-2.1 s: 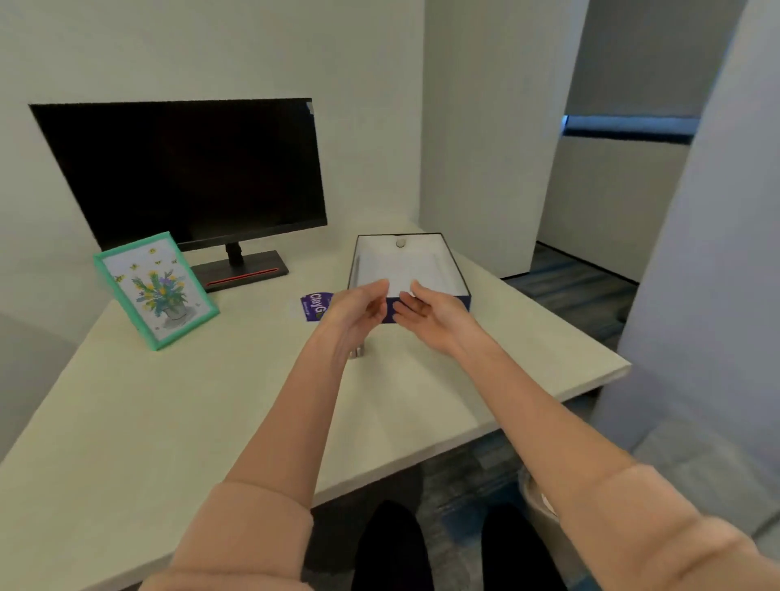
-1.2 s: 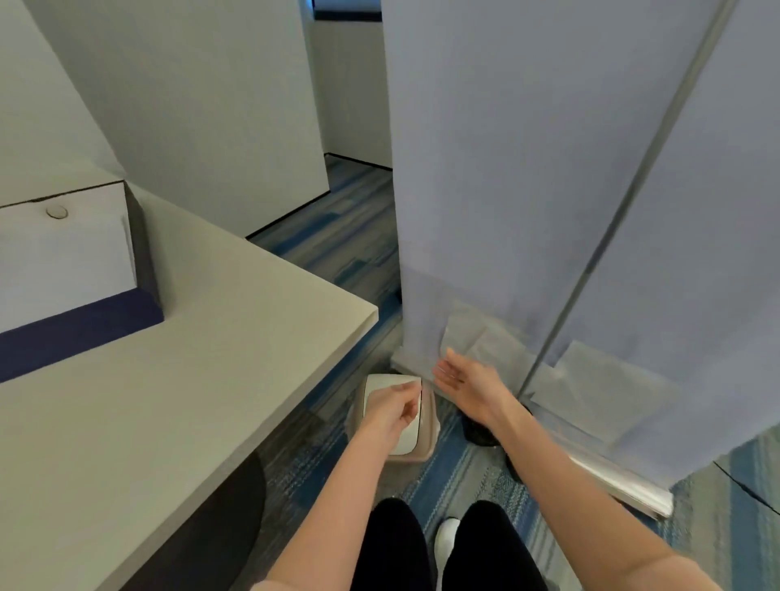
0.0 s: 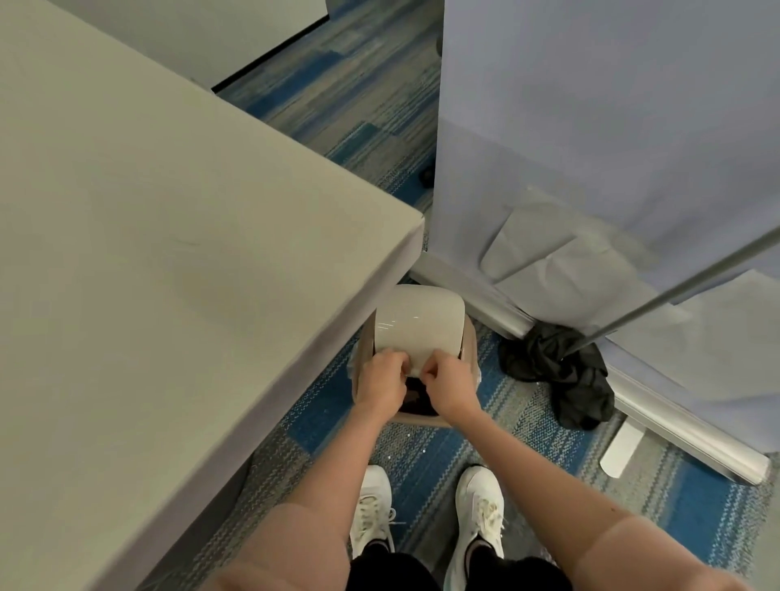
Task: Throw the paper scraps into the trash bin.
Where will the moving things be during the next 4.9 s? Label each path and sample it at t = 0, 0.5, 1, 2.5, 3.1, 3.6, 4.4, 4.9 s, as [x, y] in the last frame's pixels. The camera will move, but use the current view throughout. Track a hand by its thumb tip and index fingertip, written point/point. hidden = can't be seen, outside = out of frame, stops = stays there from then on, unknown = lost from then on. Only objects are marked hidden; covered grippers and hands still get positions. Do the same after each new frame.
right hand: [433, 372]/[426, 373] [431, 365]/[425, 363] [427, 362]/[418, 358] unknown

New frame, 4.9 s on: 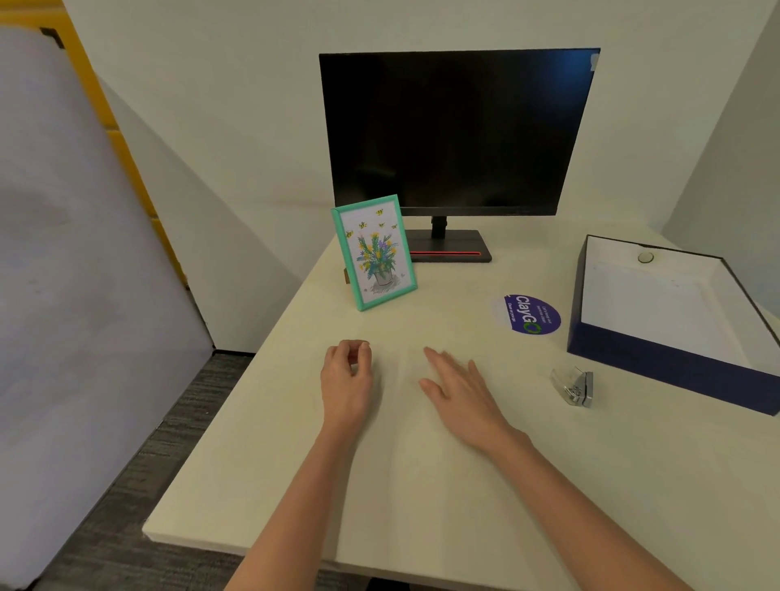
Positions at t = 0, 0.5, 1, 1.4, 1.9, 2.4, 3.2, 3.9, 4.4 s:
left hand: [361, 345]/[367, 349] [362, 345]/[368, 349] [372, 352]/[376, 353] [404, 369]/[402, 374] [414, 371]/[405, 360] [415, 360]/[410, 360] [468, 343]/[467, 345] outside outside
right hand: [427, 377]/[429, 350] [412, 365]/[423, 359] [420, 358]/[424, 359] [429, 352]/[428, 356] [441, 345]/[440, 346] [438, 346]/[438, 348] [507, 321]/[502, 325] outside outside

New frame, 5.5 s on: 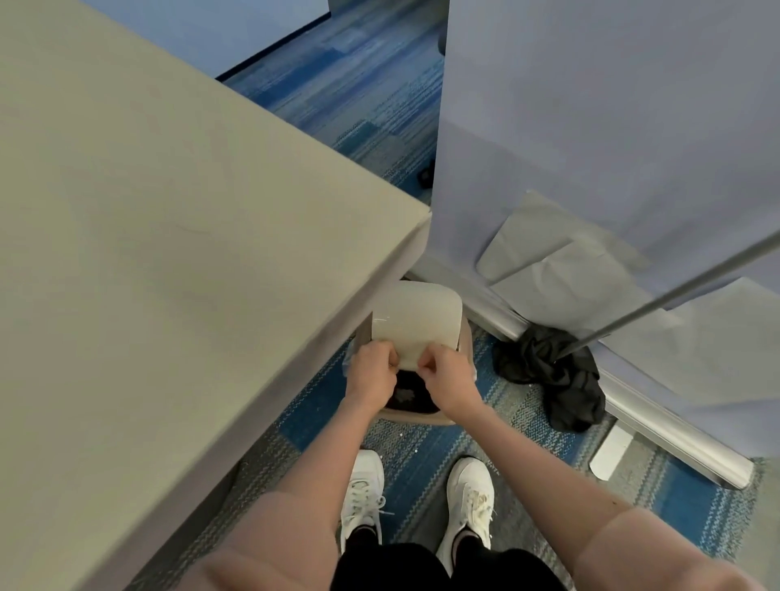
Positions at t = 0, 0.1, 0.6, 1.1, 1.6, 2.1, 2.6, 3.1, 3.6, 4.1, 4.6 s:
white swing lid of the trash bin: [417, 322] [417, 320] [416, 320] [414, 370] [414, 370] hidden hidden hidden hidden hidden hidden
left hand: [389, 366]/[397, 364] [396, 367]/[397, 365] [391, 356]/[401, 352] [452, 313]/[451, 323] unknown
right hand: [425, 366]/[421, 366] [422, 364]/[421, 364] [424, 354]/[418, 359] [481, 306]/[470, 311] unknown

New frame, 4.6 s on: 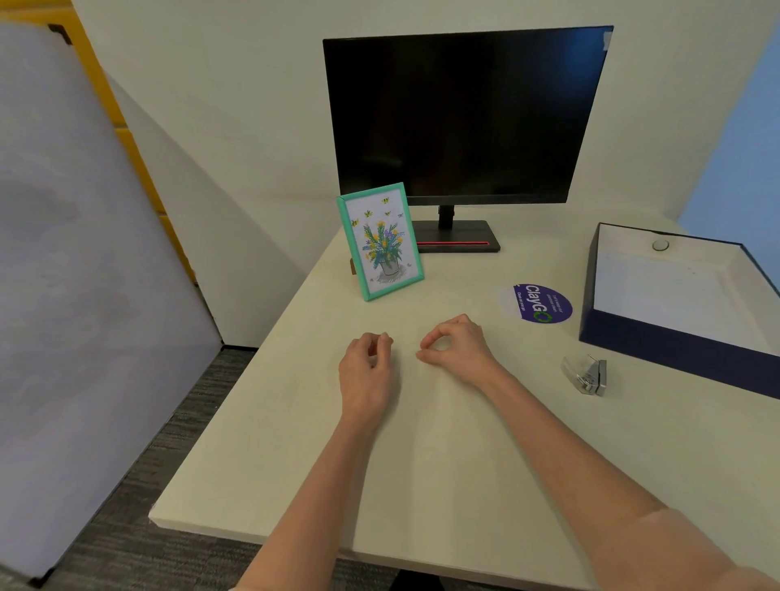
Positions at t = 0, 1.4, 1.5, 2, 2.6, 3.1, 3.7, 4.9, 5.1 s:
left hand: [383, 335]/[392, 346] [414, 363]/[405, 366] [432, 371]/[415, 362] [386, 362]/[387, 342] [421, 357]/[424, 349] [401, 344]/[405, 337] [422, 345]/[426, 344] [407, 335]/[407, 341] [384, 326]/[384, 330]
right hand: [416, 354]/[420, 344] [454, 340]/[452, 341] stops

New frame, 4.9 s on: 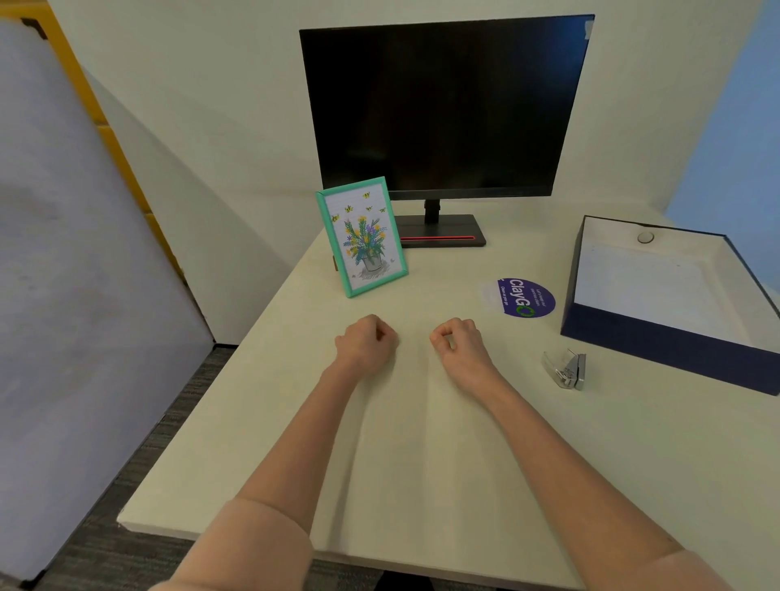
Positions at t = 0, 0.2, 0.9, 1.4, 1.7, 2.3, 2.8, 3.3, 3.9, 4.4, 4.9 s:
left hand: [387, 332]/[388, 338] [363, 323]/[364, 327] [395, 341]/[399, 343] [393, 336]/[404, 335] [393, 339]/[401, 338] [348, 334]/[344, 333] [625, 342]/[626, 340] outside outside outside outside
right hand: [437, 337]/[433, 338] [436, 338]/[432, 339] [436, 337]/[434, 338] [436, 340]/[432, 342] [436, 338]/[432, 340] [447, 323]/[446, 326] [699, 343]/[682, 340] outside outside outside outside

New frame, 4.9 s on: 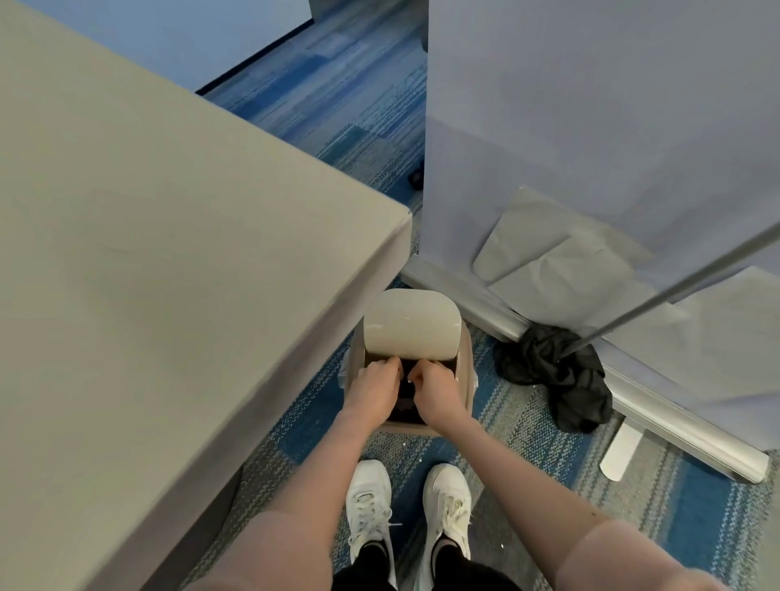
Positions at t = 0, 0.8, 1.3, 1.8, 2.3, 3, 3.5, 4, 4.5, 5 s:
white swing lid of the trash bin: [413, 324] [416, 325] [409, 374] [409, 374] hidden hidden hidden hidden hidden hidden
left hand: [394, 368]/[397, 373] [394, 370]/[393, 371] [419, 339]/[409, 353] unknown
right hand: [422, 380]/[412, 376] [414, 375]/[415, 377] [426, 363]/[422, 352] unknown

